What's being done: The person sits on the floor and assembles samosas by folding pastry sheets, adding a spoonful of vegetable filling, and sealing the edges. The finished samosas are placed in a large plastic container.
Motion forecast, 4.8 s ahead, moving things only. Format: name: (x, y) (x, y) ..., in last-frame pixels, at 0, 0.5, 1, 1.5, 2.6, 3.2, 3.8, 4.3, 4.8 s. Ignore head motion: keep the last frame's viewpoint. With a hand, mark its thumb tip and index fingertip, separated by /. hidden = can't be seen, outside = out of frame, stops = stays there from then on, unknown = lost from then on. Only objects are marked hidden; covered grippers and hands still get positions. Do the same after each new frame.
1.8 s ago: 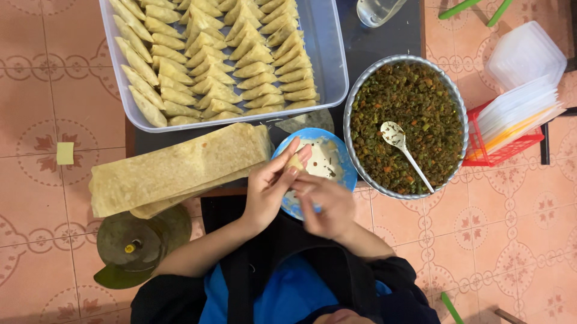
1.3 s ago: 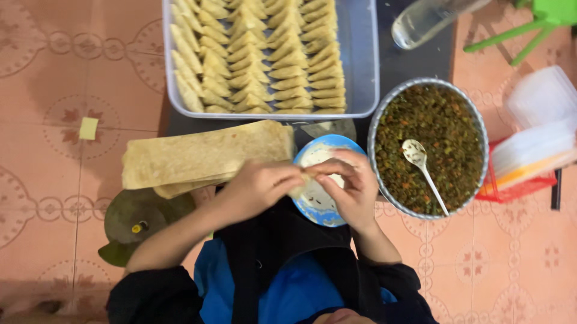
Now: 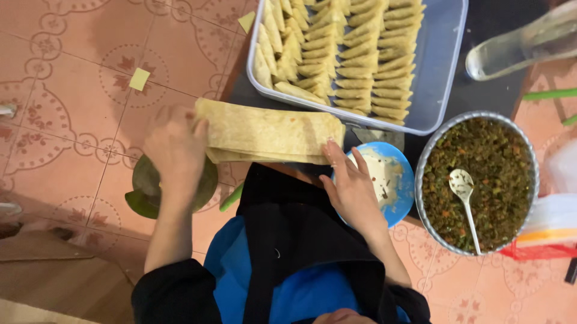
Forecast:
thin pastry sheet / samosa: (269, 129) (268, 127) (295, 145) (297, 139) (346, 184) (355, 200) (358, 214) (360, 196) (372, 177)
thin pastry sheet / samosa: hidden hidden hidden (220, 125) (255, 131) stops
left hand: (205, 120)/(189, 115) (209, 120)/(196, 119) (288, 164)/(285, 162) (258, 136)/(248, 114) (346, 191)/(367, 155) (328, 193)/(344, 182) (335, 184)/(356, 163) (338, 173)/(363, 163) (343, 150)/(368, 153)
right hand: (324, 177)/(332, 140) (320, 176)/(335, 134) (294, 174)/(314, 130) (325, 156)/(345, 132) (379, 174)/(405, 138) (399, 184)/(427, 165) (357, 206)/(390, 171) (357, 193)/(392, 168) (343, 210)/(375, 178)

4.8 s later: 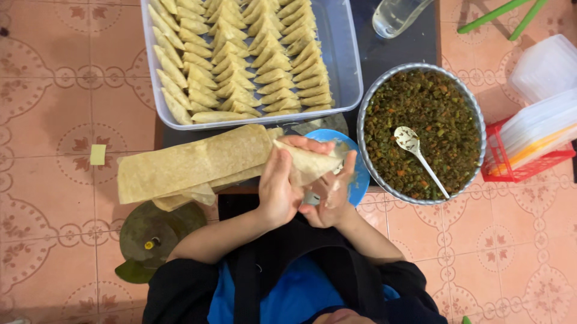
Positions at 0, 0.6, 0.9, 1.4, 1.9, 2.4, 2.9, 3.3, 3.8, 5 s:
thin pastry sheet / samosa: (308, 164) (338, 202) (333, 191) (319, 159) (333, 163) (349, 162) (349, 154) (356, 151) (385, 154) (379, 168)
white spoon: (417, 153) (417, 153) (417, 153) (438, 197) (401, 184) (406, 174) (405, 161) (402, 159) (411, 156) (427, 153)
left hand: (278, 149)/(304, 142) (320, 213)/(339, 184) (312, 207)/(328, 172) (308, 172)/(307, 138) (321, 177)/(324, 145) (337, 175)/(342, 144) (337, 167)/(342, 136) (348, 162)/(352, 131) (377, 161)/(383, 128) (373, 175)/(380, 148)
right hand: (306, 203)/(319, 163) (358, 195)/(371, 161) (412, 176)/(433, 152) (450, 213)/(451, 194) (412, 201)/(429, 190) (414, 189)/(425, 184) (412, 172)/(426, 166) (417, 171)/(432, 168) (420, 180)/(431, 188) (384, 206)/(404, 171)

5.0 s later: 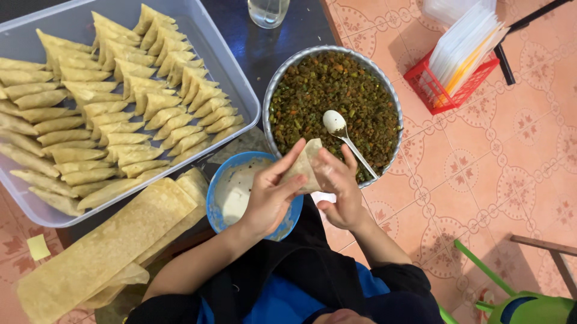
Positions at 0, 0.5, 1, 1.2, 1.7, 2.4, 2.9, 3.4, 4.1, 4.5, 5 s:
thin pastry sheet / samosa: (307, 167) (291, 166) (273, 190) (274, 186) (203, 181) (233, 200) (232, 207) (246, 207) (236, 213) (225, 199) (231, 210)
left hand: (302, 178)/(302, 145) (288, 174)/(284, 150) (273, 184)/(267, 137) (258, 187)/(246, 146) (196, 181)/(214, 175) (216, 201)/(232, 180) (225, 219)/(245, 200) (227, 183)/(238, 207) (245, 216)/(242, 177) (246, 199)/(221, 155) (253, 216)/(202, 154)
right hand: (325, 203)/(332, 161) (321, 200)/(333, 166) (292, 204)/(313, 159) (276, 190)/(293, 147) (279, 197)/(239, 191) (264, 184)/(256, 157) (269, 208)/(270, 146) (265, 194)/(274, 151) (270, 159)/(253, 151) (245, 198)/(250, 187) (235, 212)/(218, 167)

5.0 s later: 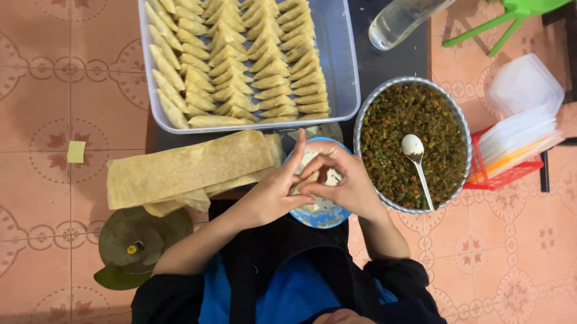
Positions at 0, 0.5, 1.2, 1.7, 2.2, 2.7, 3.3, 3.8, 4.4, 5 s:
thin pastry sheet / samosa: (307, 183) (226, 92) (209, 107) stops
thin pastry sheet / samosa: (189, 167) (189, 167) (190, 164) (187, 161) (196, 167) (252, 144) (289, 155) (287, 175) (313, 196) (324, 208)
long pastry sheet: hidden hidden hidden hidden hidden (150, 180) (185, 173) stops
left hand: (312, 199)/(296, 127) (148, 166)/(118, 151) (166, 175)/(161, 174) (200, 172)/(200, 172) (200, 181)/(184, 182) (229, 169)/(199, 132) (266, 155)/(293, 159) (286, 189)/(293, 161) (289, 196)/(301, 174) (299, 185)/(313, 163)
right hand: (302, 188)/(310, 143) (249, 95)/(249, 64) (220, 134)/(215, 108) (210, 179)/(211, 134) (226, 170)/(224, 141) (308, 126)/(313, 110) (319, 159)/(315, 138) (313, 149)/(324, 112) (347, 168)/(364, 145) (305, 194)/(327, 159)

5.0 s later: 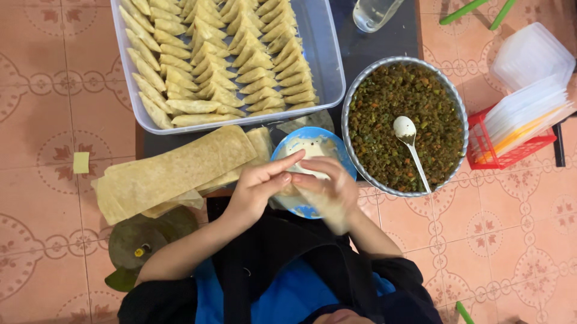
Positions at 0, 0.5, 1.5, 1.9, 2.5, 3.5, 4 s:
thin pastry sheet / samosa: (316, 196) (312, 184) (312, 163) (318, 168) (362, 204) (318, 151) (326, 152)
white spoon: (410, 145) (410, 145) (410, 145) (410, 145) (410, 145) (404, 156) (394, 156)
left hand: (291, 176)/(303, 152) (285, 170)/(277, 126) (294, 155)/(319, 137) (304, 155)/(320, 147) (340, 216)/(363, 187) (302, 166)/(303, 134) (311, 162)/(316, 134)
right hand: (299, 184)/(318, 147) (315, 175)/(332, 142) (330, 215)/(348, 154) (342, 173)/(375, 152) (381, 197)/(408, 168) (417, 167)/(424, 149) (407, 171)/(417, 155)

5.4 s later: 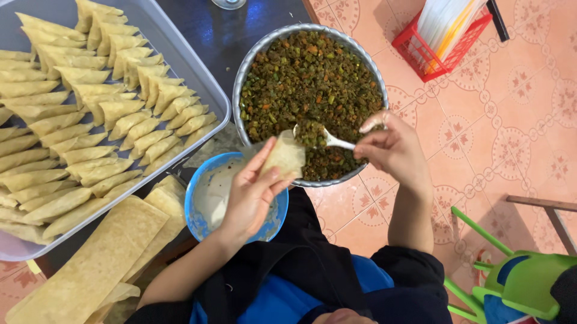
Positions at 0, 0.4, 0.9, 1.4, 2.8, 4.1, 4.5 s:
thin pastry sheet / samosa: (282, 157) (289, 150) (298, 161) (292, 173) (254, 189) (241, 192) (238, 199)
white spoon: (328, 140) (312, 149) (323, 133) stops
left hand: (276, 170)/(273, 138) (280, 165)/(278, 130) (282, 178)/(284, 143) (283, 190)/(285, 159) (242, 188)/(241, 145) (240, 192)/(222, 145) (241, 199)/(206, 145)
right hand: (358, 146)/(363, 128) (340, 170)/(348, 177) (325, 184)/(332, 165) (327, 214)/(333, 169) (265, 195)/(289, 148) (270, 194)/(277, 146) (241, 198)/(237, 138)

